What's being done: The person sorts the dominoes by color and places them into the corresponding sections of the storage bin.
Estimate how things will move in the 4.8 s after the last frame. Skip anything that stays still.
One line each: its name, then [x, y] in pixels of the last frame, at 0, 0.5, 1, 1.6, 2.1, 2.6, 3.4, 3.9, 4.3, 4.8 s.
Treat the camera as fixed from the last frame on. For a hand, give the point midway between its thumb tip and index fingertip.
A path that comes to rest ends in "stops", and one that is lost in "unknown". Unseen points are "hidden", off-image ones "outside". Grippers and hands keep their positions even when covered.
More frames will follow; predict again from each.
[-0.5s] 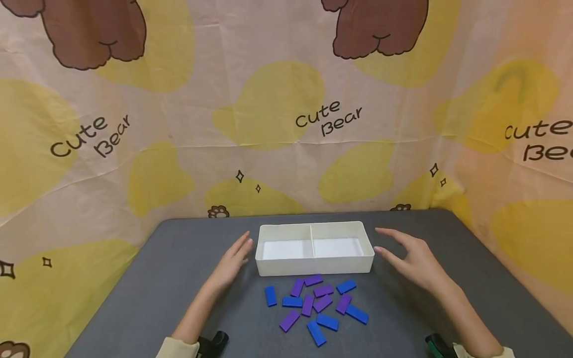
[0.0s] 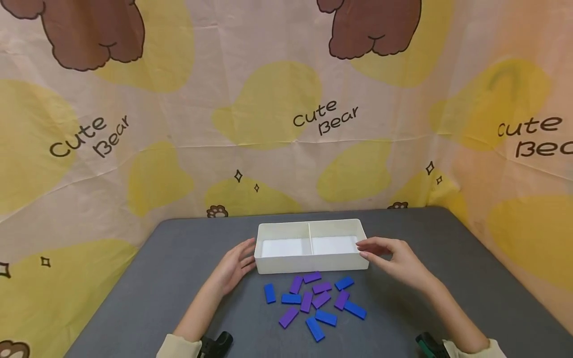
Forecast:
blue domino: [344, 283] [344, 283] [345, 284] [346, 286] [344, 285] [345, 287] [349, 281] [350, 274] [347, 267] [334, 258]
right hand: [357, 252] [347, 269] [345, 280] [345, 286] [342, 286] [340, 288] [346, 283] [347, 275] [345, 270] [332, 261]

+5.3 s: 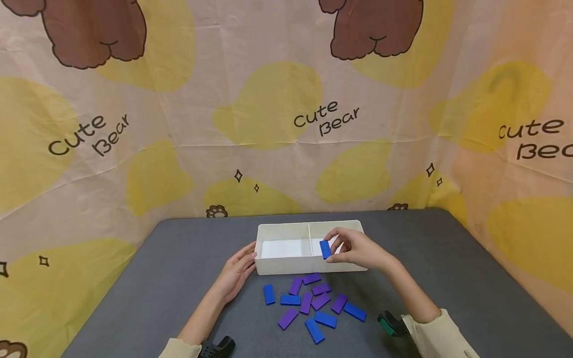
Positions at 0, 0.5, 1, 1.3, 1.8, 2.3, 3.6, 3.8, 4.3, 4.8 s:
blue domino: [325, 250] [320, 243] [307, 237] [296, 234] [283, 234] [271, 235] [263, 244] [263, 246] [264, 248] [264, 250]
right hand: [323, 252] [317, 245] [305, 238] [293, 236] [280, 236] [268, 236] [260, 247] [261, 249] stops

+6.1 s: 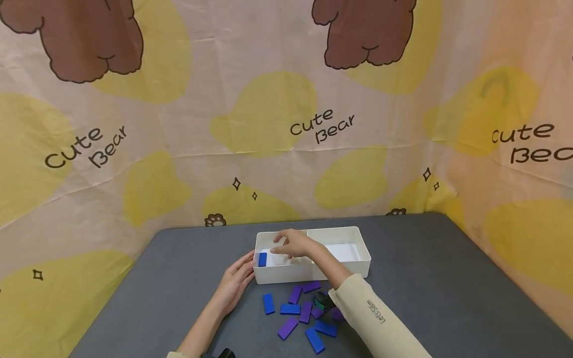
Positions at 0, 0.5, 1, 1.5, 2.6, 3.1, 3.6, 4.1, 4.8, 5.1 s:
right hand: [269, 248] [276, 249] [291, 247] [309, 253] [342, 297] [349, 314] [353, 323] [354, 324] [351, 317] [350, 313]

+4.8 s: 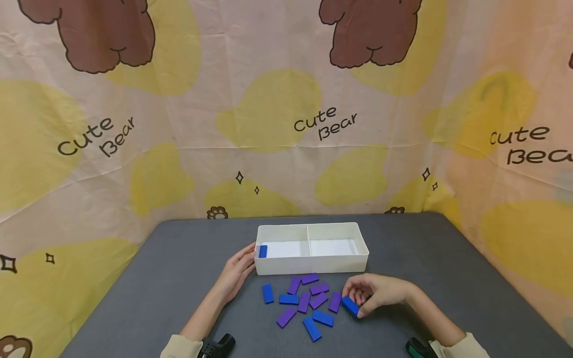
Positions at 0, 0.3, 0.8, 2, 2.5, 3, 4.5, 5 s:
blue domino: [352, 307] [349, 302] [344, 293] [330, 274] [320, 266] [312, 260] [290, 241] [282, 237]
right hand: [349, 307] [347, 304] [343, 296] [327, 277] [317, 270] [309, 264] [286, 244] [278, 239]

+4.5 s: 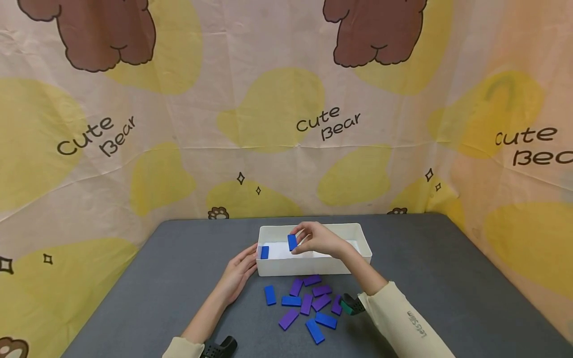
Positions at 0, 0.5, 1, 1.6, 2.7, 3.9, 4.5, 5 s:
blue domino: [293, 243] [285, 239] [279, 239] [274, 243] [272, 250] stops
right hand: [289, 245] [281, 240] [275, 241] [271, 245] [269, 253] [269, 254] [271, 251] [270, 247]

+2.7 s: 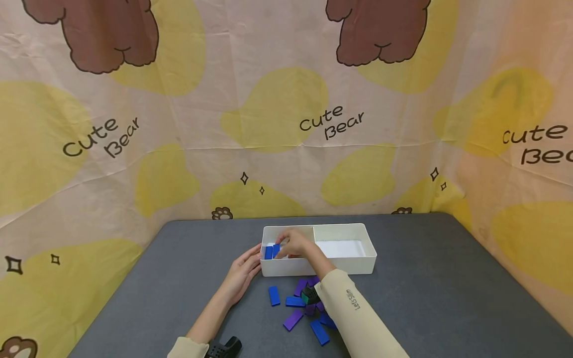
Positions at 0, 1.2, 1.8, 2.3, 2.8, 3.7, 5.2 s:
right hand: [273, 253] [272, 254] [274, 252] [274, 247] [280, 248] [293, 259] [320, 307]

